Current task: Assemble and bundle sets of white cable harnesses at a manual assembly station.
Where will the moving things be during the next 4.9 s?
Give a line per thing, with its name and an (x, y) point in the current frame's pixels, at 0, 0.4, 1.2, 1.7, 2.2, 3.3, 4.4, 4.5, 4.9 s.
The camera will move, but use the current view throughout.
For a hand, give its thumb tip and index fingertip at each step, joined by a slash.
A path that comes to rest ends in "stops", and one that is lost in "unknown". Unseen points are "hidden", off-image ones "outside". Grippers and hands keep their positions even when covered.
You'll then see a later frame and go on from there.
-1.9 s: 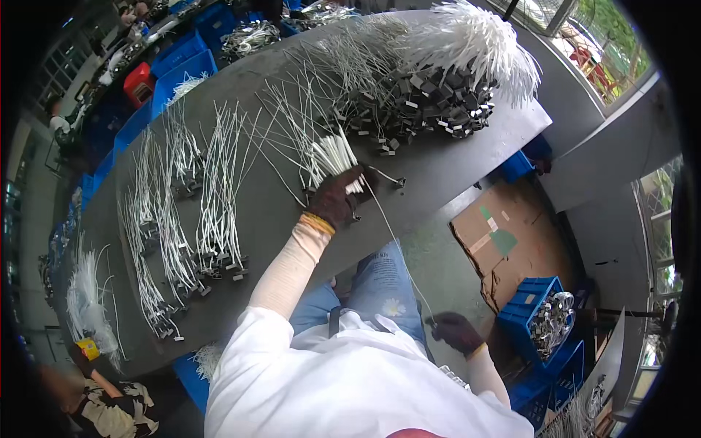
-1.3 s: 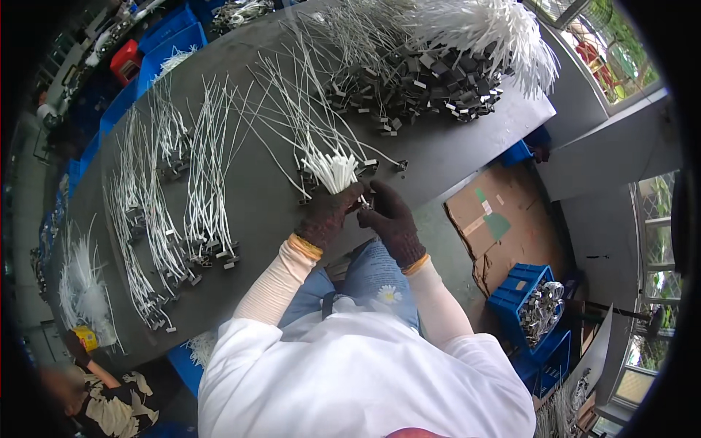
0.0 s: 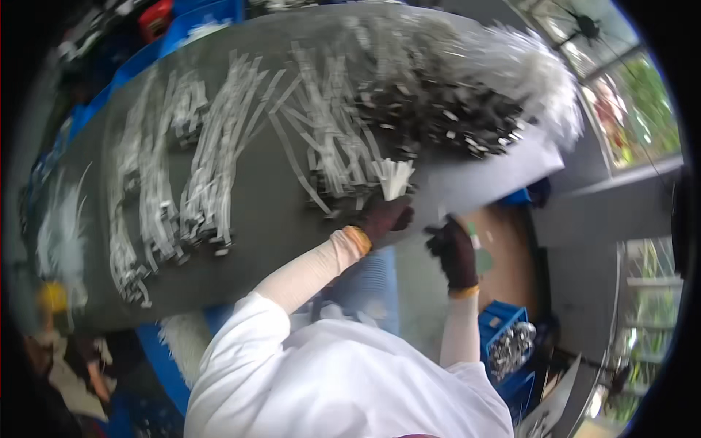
handful of short white sleeves: (393, 180) (397, 150) (341, 120) (368, 197) (371, 183) (406, 177) (406, 185) (403, 173) (369, 142)
white wire with connector: (436, 203) (418, 260) (393, 247) (361, 171) (353, 153) hidden hidden hidden hidden
white wire with connector: hidden hidden hidden hidden hidden (428, 166) (419, 261) (419, 264) (402, 259)
left hand: (412, 199)/(410, 203) (412, 190)/(428, 175) (364, 138)/(370, 134) (378, 233)/(390, 214) (386, 203)/(388, 191) (420, 208)/(422, 201) (417, 205)/(423, 199) (407, 201)/(421, 191) (381, 175)/(391, 159)
right hand: (450, 227)/(444, 213) (423, 352)/(418, 339) (425, 353)/(418, 344) (381, 245)/(383, 224) (375, 228)/(391, 203) (431, 203)/(431, 198) (421, 343)/(417, 345) (418, 358)/(413, 359) (418, 364)/(413, 363)

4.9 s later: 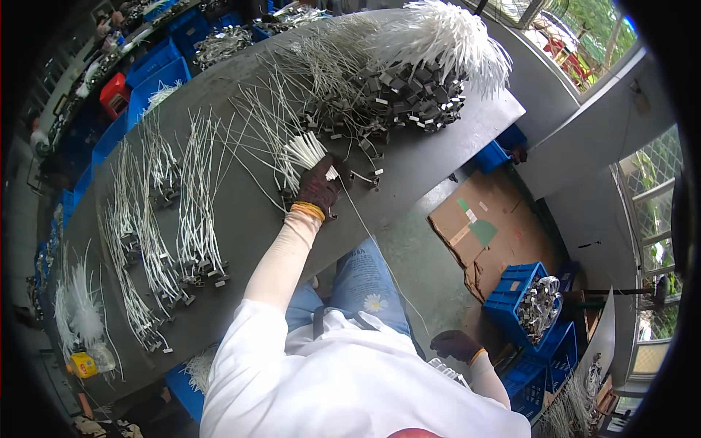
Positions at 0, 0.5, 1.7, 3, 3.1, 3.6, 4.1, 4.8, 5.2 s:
handful of short white sleeves: (309, 153) (305, 158) (245, 206) (204, 153) (205, 143) (203, 147) (305, 184) (328, 196) (283, 169)
batch of sleeved wires with connectors: (279, 145) (279, 145) (289, 167) (210, 131) (211, 121) stops
white wire with connector: hidden hidden hidden hidden hidden hidden (259, 148) (339, 244) (341, 250)
left hand: (330, 179)/(333, 161) (330, 173)/(337, 167) (266, 207)/(266, 215) (210, 158)/(210, 164) (211, 148)/(210, 155) (220, 147)/(222, 149) (331, 209)/(331, 192) (352, 204)/(353, 200) (318, 187)/(317, 171)
right hand: (436, 343)/(432, 344) (435, 340)/(432, 342) (344, 185)/(354, 179) (218, 147)/(224, 142) (221, 138)/(227, 133) (254, 116)/(250, 113) (333, 226)/(325, 213) (413, 302)/(412, 305) (431, 335)/(430, 335)

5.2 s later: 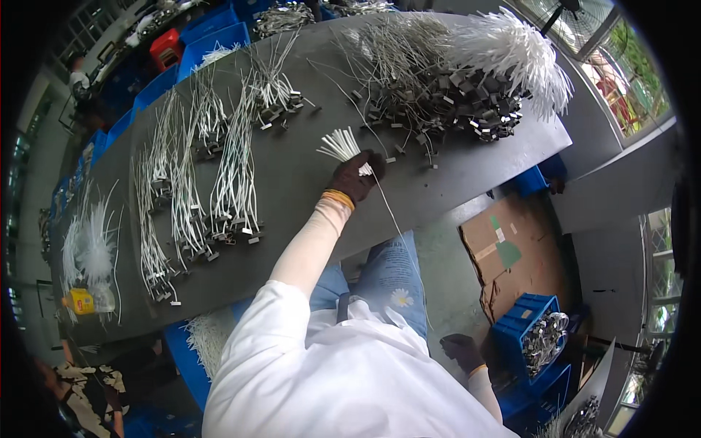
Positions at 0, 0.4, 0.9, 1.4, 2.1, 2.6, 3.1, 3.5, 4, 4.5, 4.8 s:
handful of short white sleeves: (343, 147) (346, 147) (370, 191) (327, 178) (389, 178) (354, 138) (339, 129) (338, 126) (364, 164) (347, 188) (340, 175)
white wire with connector: (399, 232) (405, 234) (393, 159) (384, 114) stops
white wire with connector: hidden hidden hidden hidden (426, 191) (425, 234) (419, 235) (420, 232) (410, 208) (347, 148) (351, 116)
left hand: (374, 172)/(375, 156) (366, 157)/(371, 155) (386, 206)/(395, 207) (348, 189)/(349, 192) (403, 191)/(409, 191) (365, 149)/(372, 147) (358, 135)/(368, 134) (358, 132)/(366, 130) (388, 177)/(395, 177) (372, 204)/(377, 202) (364, 189)/(363, 192)
right hand: (445, 343)/(443, 343) (448, 341)/(446, 340) (406, 244)/(402, 236) (387, 182)/(391, 171) (447, 266)/(441, 267) (443, 360)/(441, 349) (450, 352)/(442, 351) (451, 355)/(446, 349) (438, 310)/(426, 311) (388, 216)/(386, 203) (415, 178)/(425, 166)

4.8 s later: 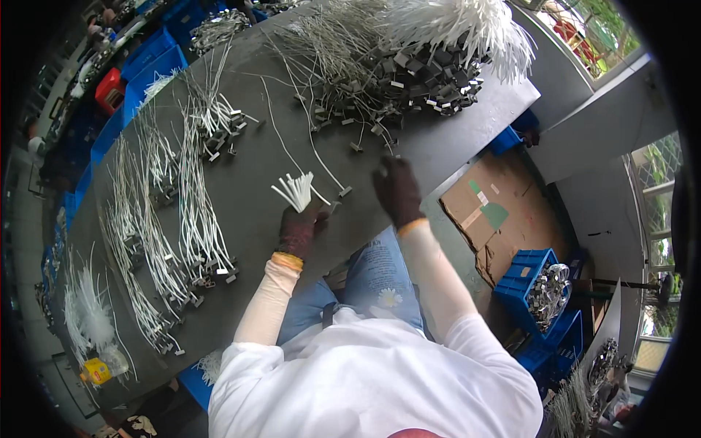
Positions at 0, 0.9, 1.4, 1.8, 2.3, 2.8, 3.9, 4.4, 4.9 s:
handful of short white sleeves: (297, 192) (343, 179) (367, 172) (309, 148) (303, 148) (305, 153) (331, 186) (286, 178) (359, 164)
white wire with connector: (280, 142) (274, 126) stops
white wire with connector: hidden (371, 123) (412, 225) (393, 232) (395, 235) (384, 229) (338, 146) (284, 141) (284, 149)
white wire with connector: hidden hidden hidden hidden hidden hidden hidden (384, 126) (389, 193)
left hand: (325, 200)/(325, 202) (371, 210)/(366, 190) (393, 184)/(396, 177) (336, 151)/(338, 143) (325, 151)/(334, 147) (330, 159)/(340, 156) (354, 194)/(357, 193) (309, 186)/(311, 193) (384, 179)/(386, 173)
right hand: (377, 174)/(385, 158) (370, 160)/(378, 156) (441, 305)/(436, 311) (445, 336)/(440, 338) (448, 339)/(444, 339) (440, 324)/(435, 326) (361, 225)/(369, 195) (381, 146)/(392, 134) (413, 254)/(407, 259)

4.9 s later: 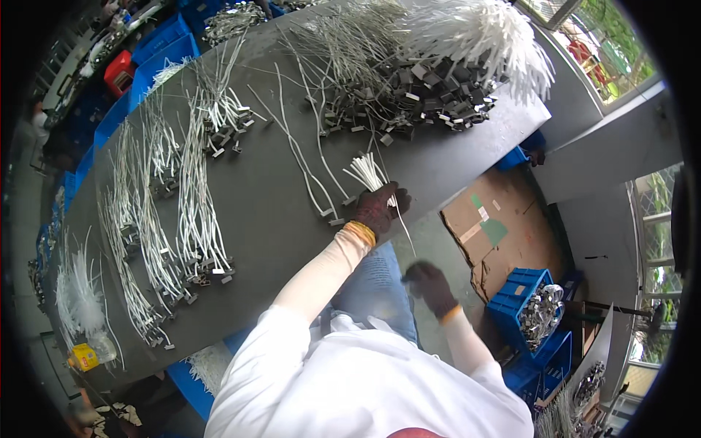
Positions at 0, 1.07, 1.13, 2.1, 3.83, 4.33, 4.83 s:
handful of short white sleeves: (368, 174) (313, 148) (310, 147) (352, 205) (351, 158) (297, 134) (314, 147)
white wire with connector: (395, 206) (394, 249) (395, 248) (336, 165) (404, 240) (393, 243) (396, 248)
left hand: (391, 191)/(393, 185) (336, 149)/(343, 147) (335, 148)/(342, 145) (372, 227)/(373, 211) (376, 191)/(382, 168) (320, 135)/(329, 133) (350, 164)/(354, 153)
right hand: (413, 269)/(407, 273) (444, 351)/(438, 352) (445, 350)/(439, 351) (372, 240)/(363, 219) (442, 331)/(440, 331) (446, 342)/(444, 341) (445, 328)/(445, 331)

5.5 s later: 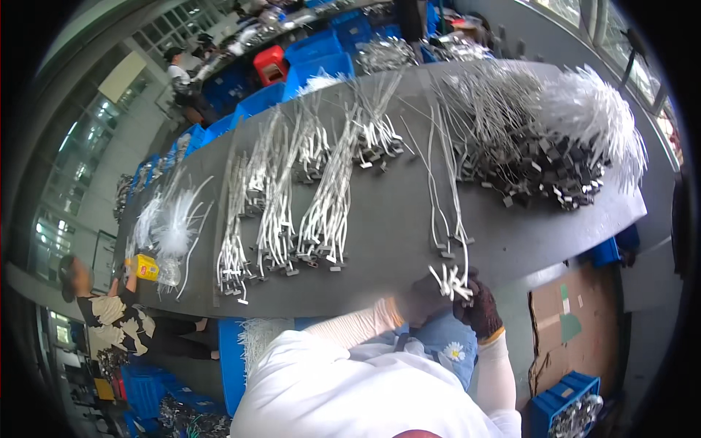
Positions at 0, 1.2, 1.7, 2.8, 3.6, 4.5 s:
handful of short white sleeves: (452, 284) (436, 212) (468, 229) (435, 183) (431, 229) (434, 195)
white wire with connector: hidden (485, 190) (505, 276) (482, 294) (439, 207) (427, 170)
left hand: (465, 286)/(473, 268) (457, 232)/(460, 238) (485, 255)/(494, 244) (455, 191)/(464, 190) (452, 246)/(460, 249) (441, 207)/(441, 214)
right hand: (467, 278)/(453, 285) (500, 228)/(506, 221) (499, 379)/(495, 379) (489, 393)/(486, 391) (468, 269)/(459, 259) (457, 232)/(453, 230)

